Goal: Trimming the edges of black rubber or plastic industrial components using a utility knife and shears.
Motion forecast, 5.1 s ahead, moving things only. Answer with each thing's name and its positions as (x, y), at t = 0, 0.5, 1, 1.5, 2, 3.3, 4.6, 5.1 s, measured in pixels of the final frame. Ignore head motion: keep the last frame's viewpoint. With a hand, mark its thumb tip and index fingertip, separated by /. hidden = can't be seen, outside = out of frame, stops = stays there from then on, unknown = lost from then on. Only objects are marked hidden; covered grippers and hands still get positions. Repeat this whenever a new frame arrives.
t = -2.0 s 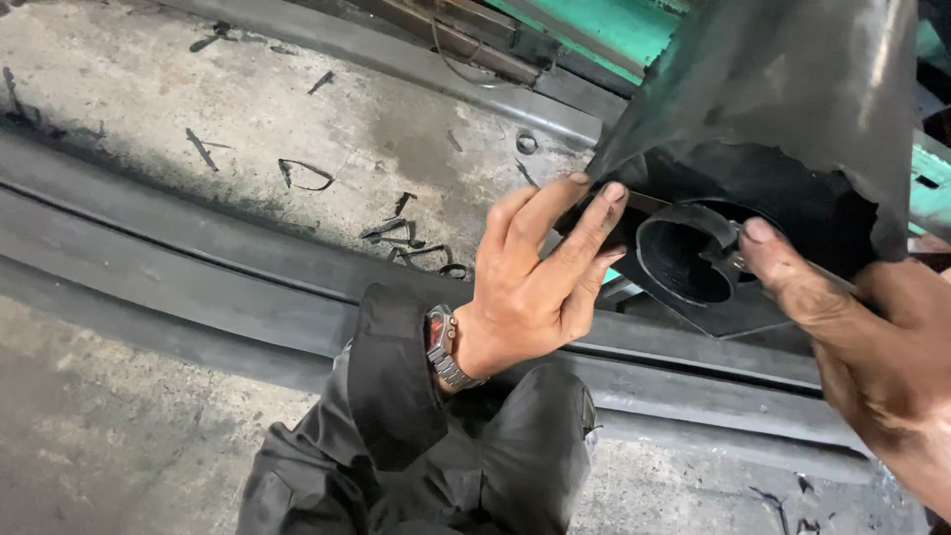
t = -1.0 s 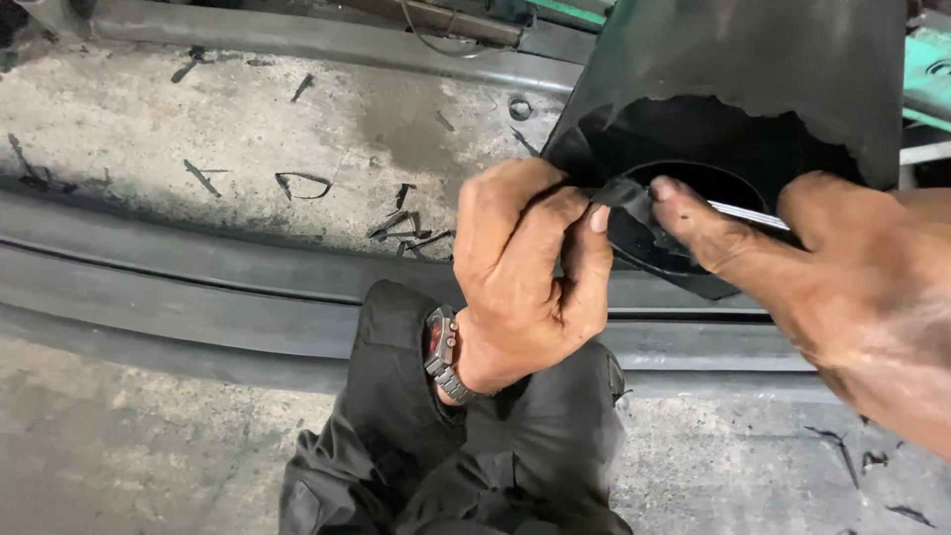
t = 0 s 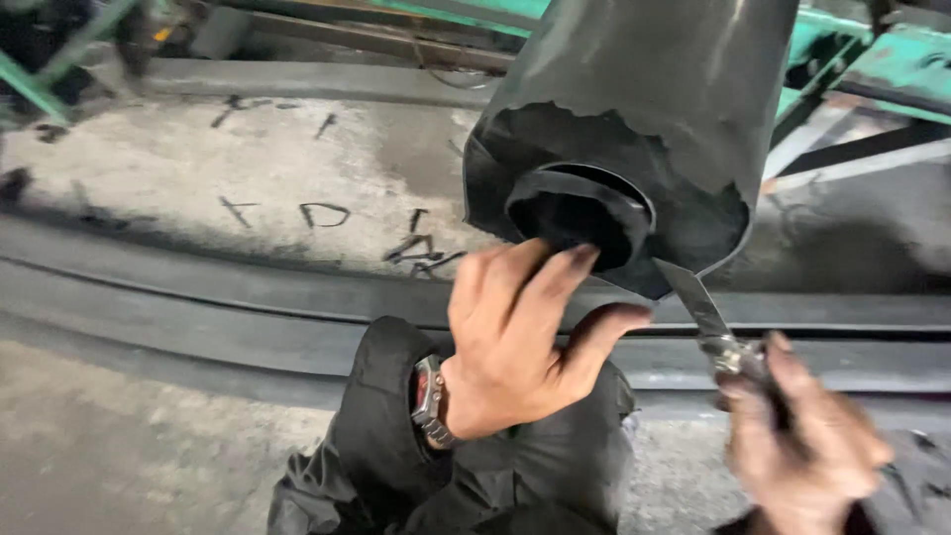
utility knife: (728, 351) (636, 319) (622, 300) (635, 311) (629, 294) (547, 324) hidden hidden
black rubber ring offcut: (576, 217) (508, 211) (574, 226) (587, 246) (609, 251) (497, 293) (481, 216) (481, 216)
left hand: (621, 293)/(574, 245) (610, 270)/(615, 261) (604, 306)/(613, 280) (594, 308)/(606, 279) (599, 312)/(603, 283) (495, 366)/(495, 354) (666, 327)/(654, 205) (665, 325)/(647, 222)
right hand: (744, 366)/(785, 345) (633, 341)/(660, 328) (615, 311)/(622, 300) (620, 320)/(627, 316) (569, 323)/(605, 300) (542, 328)/(544, 323) unknown

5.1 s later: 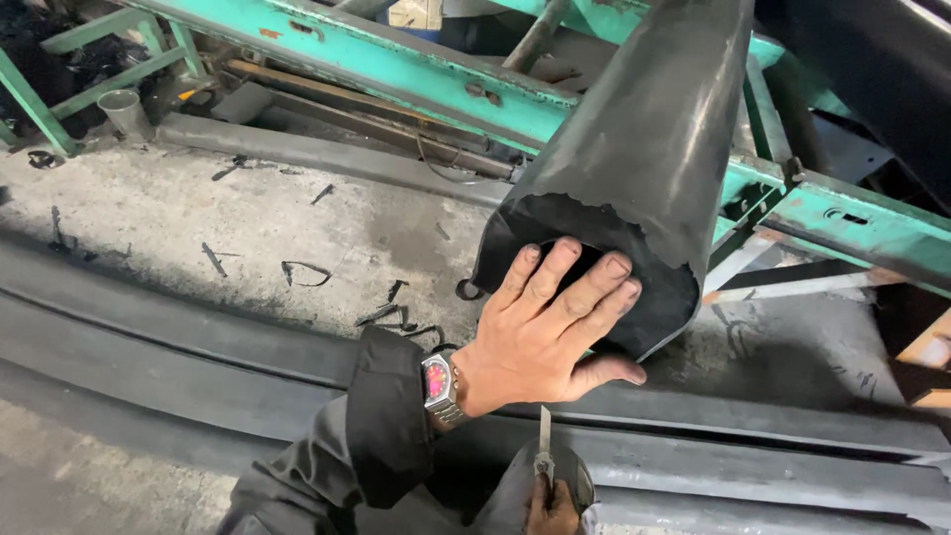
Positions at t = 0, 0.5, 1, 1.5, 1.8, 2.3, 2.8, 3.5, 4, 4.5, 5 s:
utility knife: hidden hidden (545, 471) (547, 471) (646, 461) (691, 378) (714, 377) (670, 397) (686, 385) (689, 371) (695, 393)
left hand: (641, 372)/(631, 279) (619, 377)/(644, 321) (603, 371)/(635, 355) (583, 382)/(608, 366) (600, 382)/(629, 364) (579, 372)/(593, 345) (585, 351)/(616, 321) (569, 359)/(602, 335) (565, 352)/(601, 334) (566, 348)/(603, 320) (565, 355)/(599, 332)

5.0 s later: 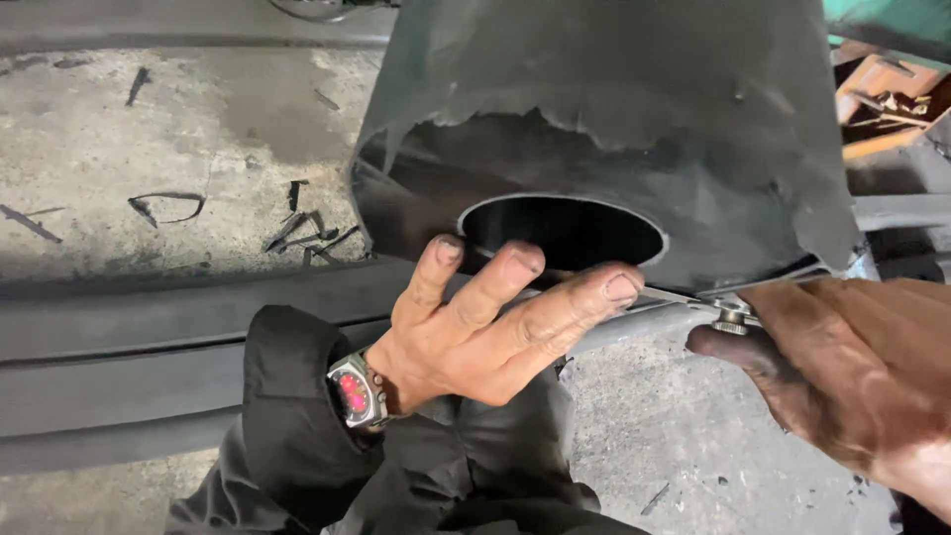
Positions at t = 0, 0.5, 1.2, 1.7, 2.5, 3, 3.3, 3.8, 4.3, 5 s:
utility knife: (727, 312) (698, 317) (723, 312) (657, 349) (603, 386) (588, 370) (616, 381) (776, 322) (764, 283) (736, 312)
left hand: (553, 315)/(604, 282) (550, 323)/(592, 285) (562, 346)/(605, 299) (594, 419)/(566, 373) (613, 402)/(599, 383) (591, 404)/(586, 383) (589, 427)/(599, 410) (550, 390)/(494, 358) (573, 302)/(609, 292) (559, 301)/(578, 281)
right hand: (728, 359)/(741, 280) (710, 366)/(725, 297) (739, 353)/(736, 295) (652, 378)/(655, 330) (591, 420)/(609, 368) (579, 430)/(582, 380) (619, 416)/(607, 383) (773, 355)/(767, 312) (748, 325)/(792, 292) (718, 355)/(767, 340)

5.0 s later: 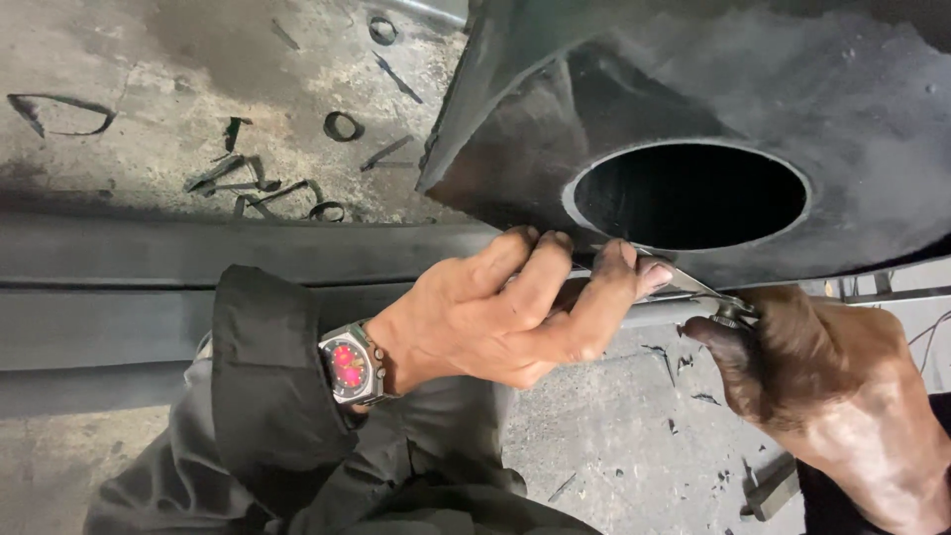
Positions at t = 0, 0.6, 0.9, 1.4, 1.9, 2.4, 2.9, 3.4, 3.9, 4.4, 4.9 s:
utility knife: (728, 306) (667, 318) (731, 348) (713, 307) (684, 309) (573, 371) (454, 366) (454, 377) (456, 380) (463, 374) (708, 336)
left hand: (597, 269)/(633, 247) (577, 294)/(632, 278) (620, 333)/(677, 313) (606, 296)/(653, 266) (581, 292)/(628, 252) (595, 338)/(656, 313) (604, 343)/(665, 322) (590, 326)/(640, 301) (584, 308)/(631, 290) (617, 332)/(666, 309) (550, 326)/(527, 249)
right hand: (705, 344)/(754, 334) (653, 347)/(685, 324) (701, 377)/(724, 332) (691, 346)/(736, 305) (671, 345)/(703, 315) (554, 371)/(555, 343) (444, 370)/(446, 360) (444, 387)/(443, 387) (444, 388)/(444, 384) (458, 380)/(452, 376) (689, 368)/(699, 308)

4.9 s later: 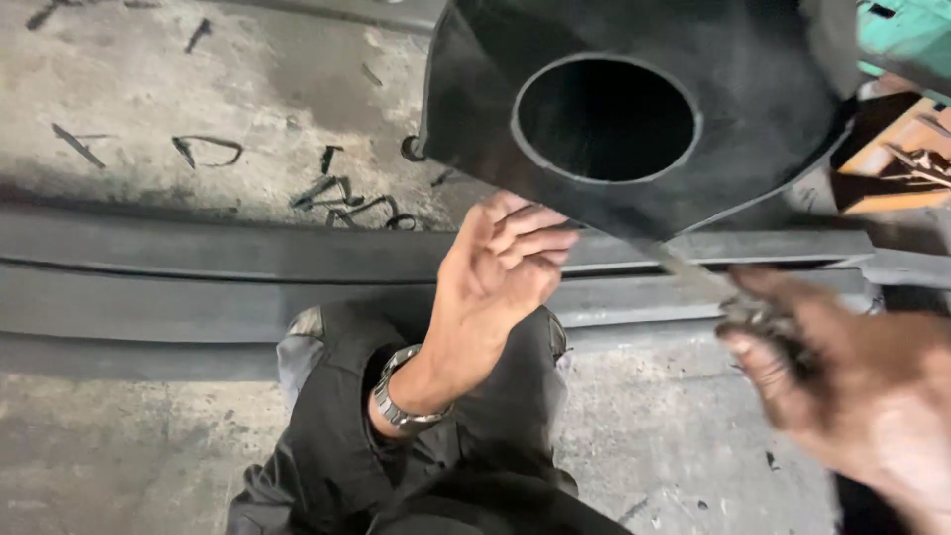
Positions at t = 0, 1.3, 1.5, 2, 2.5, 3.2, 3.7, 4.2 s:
utility knife: (749, 314) (707, 258) (702, 258) (701, 257) (693, 257) (687, 258) (685, 270) (684, 275)
left hand: (545, 272)/(530, 210) (625, 223)/(611, 190) (621, 227)/(606, 201) (625, 231)/(605, 201) (625, 232)/(605, 202) (628, 233)/(609, 184) (674, 278)/(729, 252) (646, 270)/(688, 254)
right hand: (728, 348)/(739, 285) (698, 284)/(745, 267) (690, 283)/(738, 269) (682, 277)/(729, 244) (680, 279)/(714, 226) (670, 266)/(703, 250) (678, 307)/(712, 271) (671, 316)/(698, 280)

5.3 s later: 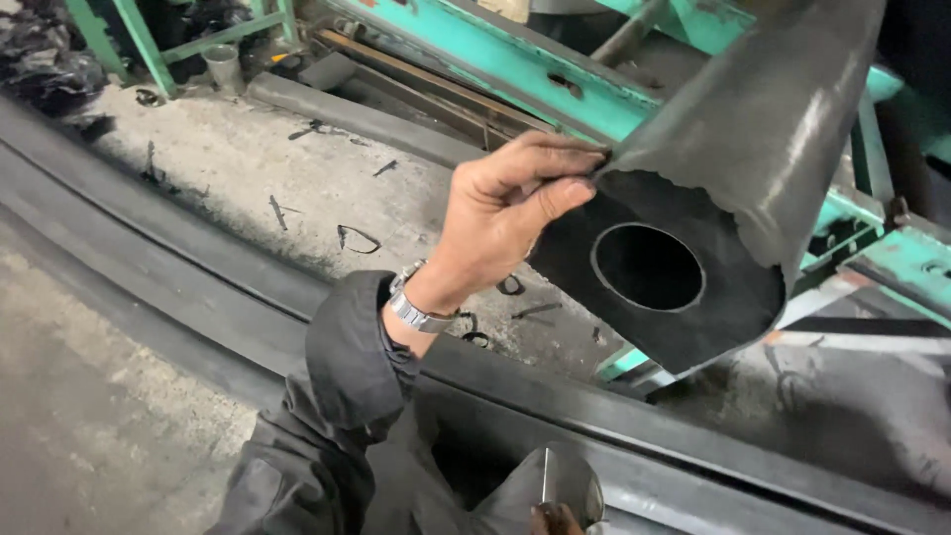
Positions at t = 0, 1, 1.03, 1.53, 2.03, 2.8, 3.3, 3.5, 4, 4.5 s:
utility knife: (545, 502) (546, 491) (546, 491) (554, 498) (549, 499) (542, 494) (512, 458) (498, 442) (466, 382) (500, 300)
left hand: (586, 197)/(588, 170) (517, 256)/(528, 240) (515, 254)/(528, 239) (540, 274)/(544, 240) (526, 270)/(521, 244) (506, 226)/(509, 253) (532, 237)/(530, 259) (533, 242)/(519, 266) (524, 238)/(504, 261) (515, 247)/(517, 259)
right hand: (536, 500)/(541, 504) (533, 488)/(537, 500) (532, 489)/(536, 500) (539, 495)/(547, 498) (536, 497)/(540, 499) (534, 519)/(529, 531) unknown

